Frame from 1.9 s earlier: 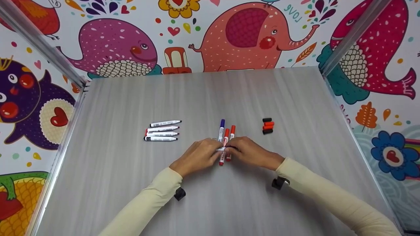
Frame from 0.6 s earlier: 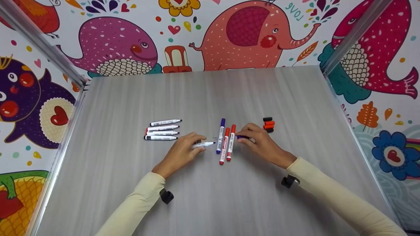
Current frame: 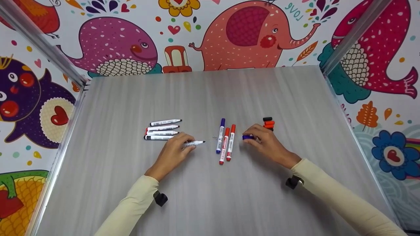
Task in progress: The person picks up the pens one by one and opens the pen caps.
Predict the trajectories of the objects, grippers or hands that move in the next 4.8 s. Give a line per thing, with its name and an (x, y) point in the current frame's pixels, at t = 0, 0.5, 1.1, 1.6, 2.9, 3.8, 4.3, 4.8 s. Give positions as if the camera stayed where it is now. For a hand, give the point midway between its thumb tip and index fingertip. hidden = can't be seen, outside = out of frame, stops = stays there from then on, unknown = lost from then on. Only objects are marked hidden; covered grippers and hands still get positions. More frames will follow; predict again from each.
white marker with pale end: (192, 144) (185, 145) (173, 147) (168, 145) (166, 142) (161, 141) stops
blue marker cap: (248, 137) (253, 137) (266, 137) (271, 137) (270, 134) stops
left hand: (195, 148) (189, 149) (175, 150) (169, 148) (169, 145) (180, 146) (199, 150) (209, 150)
right hand: (243, 143) (250, 143) (262, 142) (268, 141) (268, 138) (258, 135) (243, 135) (233, 135)

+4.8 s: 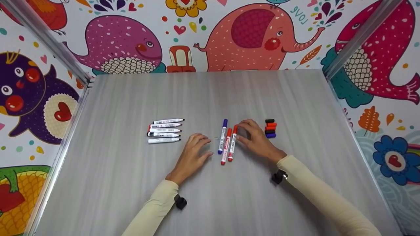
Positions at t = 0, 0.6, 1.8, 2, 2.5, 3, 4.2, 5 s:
white marker with blue end: (222, 140) (222, 140) (222, 140) (222, 140) (223, 139) (224, 145) (221, 149) (220, 147)
blue marker cap: (225, 123) (225, 123) (225, 123) (225, 123) (226, 121) (224, 123) (233, 133) (238, 142)
left hand: (211, 150) (217, 150) (221, 151) (221, 150) (221, 149) (225, 153) stops
right hand: (236, 135) (230, 134) (225, 128) (224, 128) (224, 127) (223, 128) (226, 133) (228, 144)

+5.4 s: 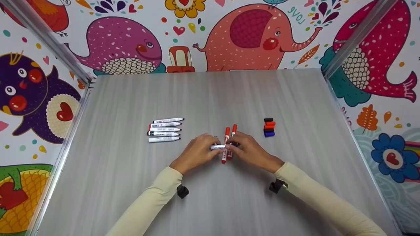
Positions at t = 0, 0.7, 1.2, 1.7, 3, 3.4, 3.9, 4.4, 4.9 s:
white marker with blue end: (217, 147) (220, 147) (222, 147) (223, 147) (212, 140) (208, 141) (198, 141) (188, 143) (177, 143)
blue marker cap: hidden hidden hidden hidden (250, 133) (258, 134) (260, 134) (265, 135) (270, 134)
left hand: (222, 152) (223, 151) (224, 151) (225, 151) (215, 144) (213, 144) (201, 146) (191, 147) (180, 147)
right hand: (225, 150) (225, 153) (224, 152) (225, 153) (245, 138) (252, 138) (256, 139) (262, 140) (268, 140)

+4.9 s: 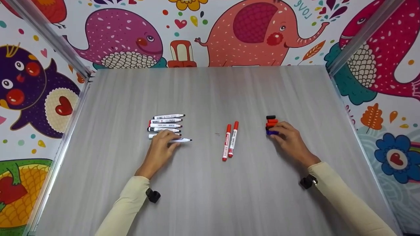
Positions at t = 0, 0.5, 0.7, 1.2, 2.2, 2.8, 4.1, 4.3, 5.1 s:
white marker with blue end: (178, 140) (172, 142) (170, 142) (166, 143) (165, 142) (158, 143) stops
left hand: (180, 143) (173, 145) (171, 145) (169, 146) (169, 144) (180, 145) (201, 148) (205, 148) (218, 153)
right hand: (270, 138) (272, 140) (272, 139) (271, 140) (270, 138) (266, 134) (246, 135) (243, 135) (232, 134)

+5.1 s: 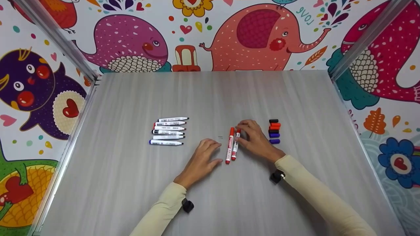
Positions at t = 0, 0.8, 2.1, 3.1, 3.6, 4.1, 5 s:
white marker with red label: (229, 149) (229, 149) (230, 158) (224, 159) (223, 155) (220, 153) (225, 150)
red marker cap: (232, 131) (231, 131) (231, 134) (233, 139) (235, 142) (236, 147) (234, 150)
left hand: (222, 155) (228, 159) (232, 164) (229, 161) (227, 160) (225, 157) (228, 153)
right hand: (235, 137) (230, 135) (229, 137) (229, 143) (230, 146) (231, 151) (229, 155)

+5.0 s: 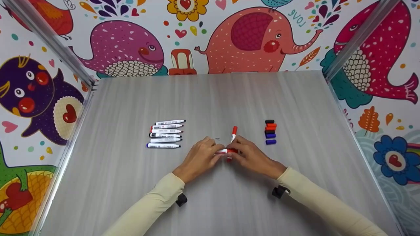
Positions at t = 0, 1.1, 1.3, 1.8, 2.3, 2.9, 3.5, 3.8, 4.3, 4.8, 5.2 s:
white marker with red label: (221, 151) (223, 150) (223, 150) (222, 154) (207, 148) (195, 147) (188, 148) (185, 151) (179, 152) (173, 152) (172, 151)
red marker cap: (230, 151) (230, 151) (230, 151) (230, 154) (244, 144) (251, 140) (257, 142) (259, 142) (263, 143) (271, 143) (272, 143)
left hand: (224, 155) (227, 155) (226, 154) (226, 157) (211, 153) (199, 151) (192, 153) (189, 155) (182, 155) (175, 154) (173, 154)
right hand: (226, 156) (226, 156) (226, 157) (227, 160) (239, 150) (246, 147) (252, 147) (255, 148) (260, 148) (267, 149) (269, 148)

